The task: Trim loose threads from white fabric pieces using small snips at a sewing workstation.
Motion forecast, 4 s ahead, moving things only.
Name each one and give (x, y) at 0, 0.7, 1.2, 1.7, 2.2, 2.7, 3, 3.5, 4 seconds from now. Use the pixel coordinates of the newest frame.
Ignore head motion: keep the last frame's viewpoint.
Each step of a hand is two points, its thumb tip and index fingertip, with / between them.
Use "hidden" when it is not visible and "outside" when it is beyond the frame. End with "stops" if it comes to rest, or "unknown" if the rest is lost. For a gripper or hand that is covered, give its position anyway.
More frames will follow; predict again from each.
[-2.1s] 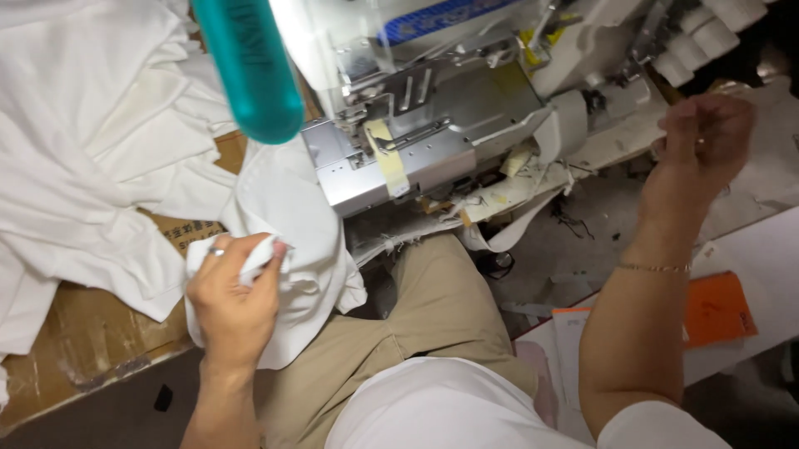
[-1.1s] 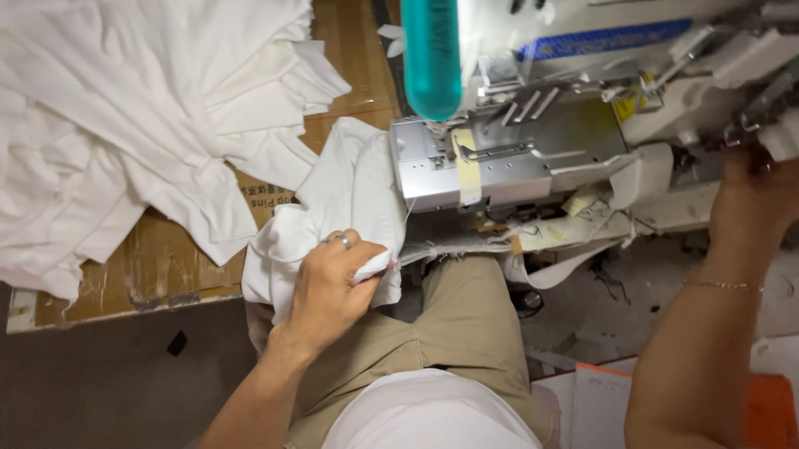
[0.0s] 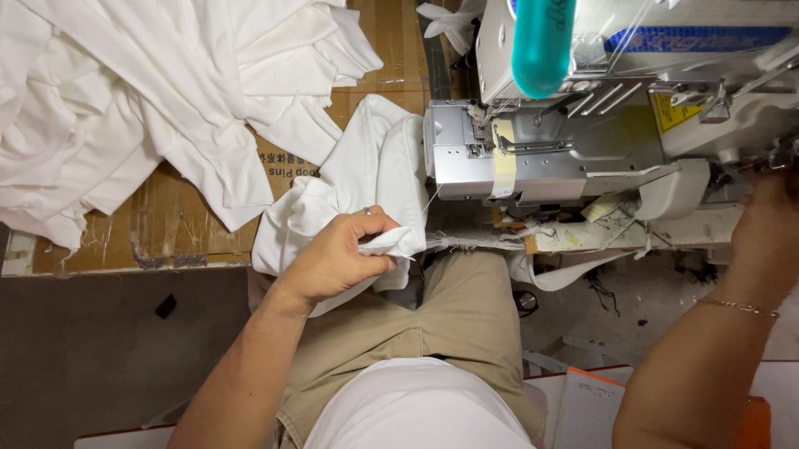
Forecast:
white fabric garment: (350, 190) (356, 190) (354, 193) (355, 203) (351, 213) (382, 213) (393, 233) (393, 245) (387, 246)
red and black thread snips: hidden hidden hidden (464, 262) (459, 261) (472, 301) (495, 277) (499, 289) (492, 289)
left hand: (390, 268)/(404, 248) (401, 236)/(408, 247) (407, 248)/(408, 250) (414, 271)/(419, 273) (413, 280)/(416, 282) (451, 309)/(451, 305) (451, 338)/(450, 340) (437, 349)/(438, 351) (426, 348)/(437, 353)

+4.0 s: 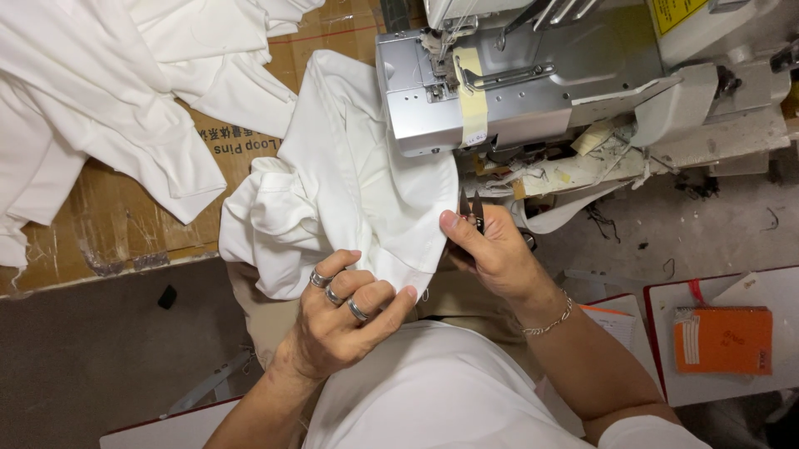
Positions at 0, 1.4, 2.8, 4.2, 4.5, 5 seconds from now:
white fabric garment: (343, 181) (339, 180) (336, 180) (337, 177) (334, 176) (326, 174)
red and black thread snips: (472, 216) (470, 228) (463, 229) stops
left hand: (403, 289)/(413, 294) (399, 260)/(387, 257) (390, 257)/(376, 260) (384, 254)/(366, 263) (386, 255)/(372, 258) (447, 253)/(438, 221)
right hand: (449, 219)/(455, 249) (430, 272)/(430, 236) (426, 270)/(426, 230) (425, 272)/(427, 231) (427, 267)/(428, 230) (429, 264)/(427, 240)

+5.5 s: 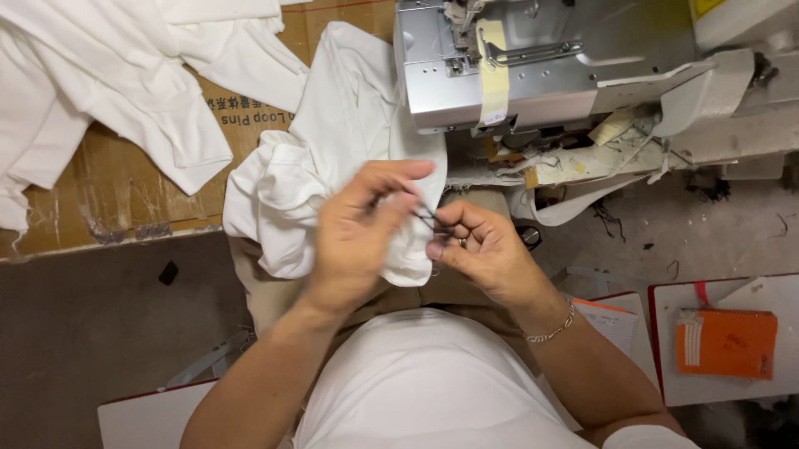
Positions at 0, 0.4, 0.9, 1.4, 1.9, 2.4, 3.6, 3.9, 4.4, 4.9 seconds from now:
white fabric garment: (337, 152) (349, 158) (357, 156) (359, 154) (357, 153) stops
red and black thread snips: (418, 212) (391, 261) (403, 264) (402, 267) (406, 269) (406, 270) (416, 272) (411, 268) stops
left hand: (417, 205)/(419, 196) (411, 270)/(406, 235) (417, 270)/(419, 235) (416, 275)/(421, 240) (417, 279)/(421, 242) (416, 280)/(419, 243) (425, 276)/(427, 246) (423, 272)/(427, 242) (430, 264)/(433, 246) (432, 266)/(435, 249)
right hand: (430, 249)/(428, 229) (441, 246)/(439, 224) (440, 244)/(435, 204) (441, 254)/(440, 193) (439, 255)/(445, 186) (437, 257)/(444, 189) (447, 256)/(441, 198) (446, 250)/(441, 199) stops

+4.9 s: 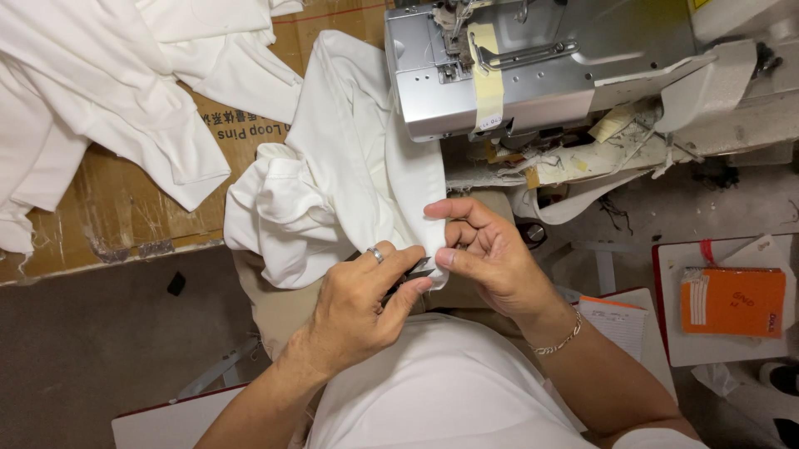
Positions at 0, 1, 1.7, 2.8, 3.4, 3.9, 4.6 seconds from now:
white fabric garment: (343, 165) (343, 164) (367, 181) stops
red and black thread snips: (407, 274) (406, 279) (411, 311) (391, 263) (420, 258) (393, 257) (408, 271)
left hand: (428, 277)/(431, 259) (432, 280)/(423, 270) (431, 314)/(422, 311) (420, 271)/(413, 241) (429, 258)/(436, 244) (419, 259)/(423, 237) (425, 275)/(429, 241)
right hand: (442, 255)/(433, 208) (437, 262)/(430, 216) (433, 291)/(442, 254) (452, 250)/(461, 224) (446, 244)/(455, 222) (447, 244)/(455, 220) (452, 245)/(455, 215)

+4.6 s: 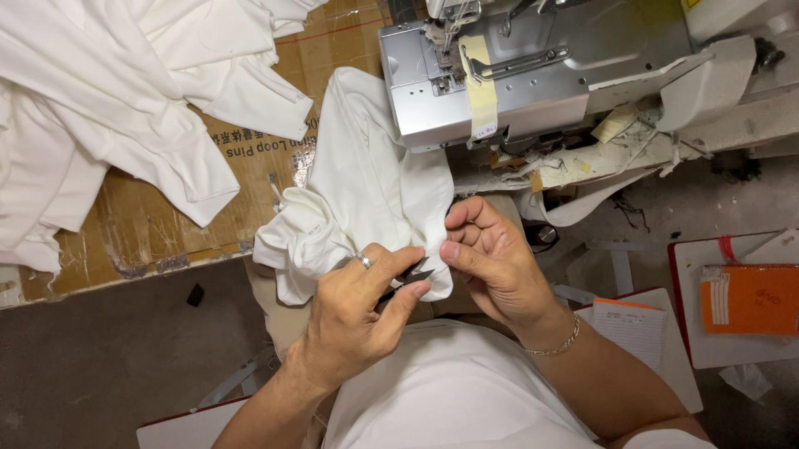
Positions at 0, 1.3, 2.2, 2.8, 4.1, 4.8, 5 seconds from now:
red and black thread snips: (402, 281) (409, 297) (390, 277) (392, 275) (386, 263) (392, 264) (404, 261)
left hand: (419, 284)/(422, 251) (425, 294)/(419, 291) (419, 290)/(416, 268) (419, 282)/(419, 250) (414, 252)/(409, 267) (409, 267)/(409, 247) (410, 266)/(418, 248)
right hand: (447, 254)/(449, 224) (434, 273)/(445, 239) (449, 240)/(466, 219) (442, 252)/(456, 226) (431, 261)/(438, 227) stops

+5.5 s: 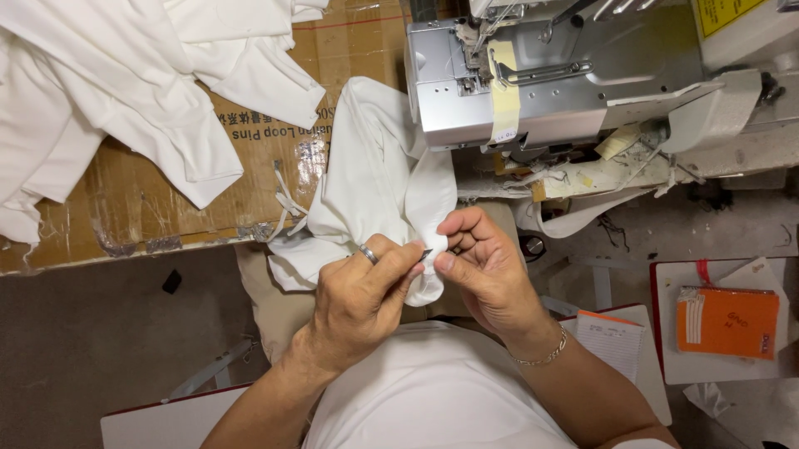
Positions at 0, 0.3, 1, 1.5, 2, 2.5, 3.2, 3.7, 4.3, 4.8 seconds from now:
red and black thread snips: (416, 259) (366, 250) (405, 280) (405, 280) (404, 281) (401, 283) (395, 308) (396, 287) (391, 287) (386, 283)
left hand: (419, 264)/(429, 251) (389, 255)/(388, 230) (424, 282)/(425, 253) (424, 282)/(425, 252) (423, 282)/(424, 255) (421, 286)/(424, 260) (419, 304)/(412, 300) (422, 297)/(413, 284) (418, 298)/(411, 283) (415, 295)/(407, 276)
right hand: (436, 258)/(443, 227) (443, 248)/(448, 221) (449, 256)/(451, 221) (448, 257)/(451, 224) (446, 260)/(450, 227) (442, 262)/(445, 228) (432, 278)/(441, 250) (436, 272)/(441, 243) stops

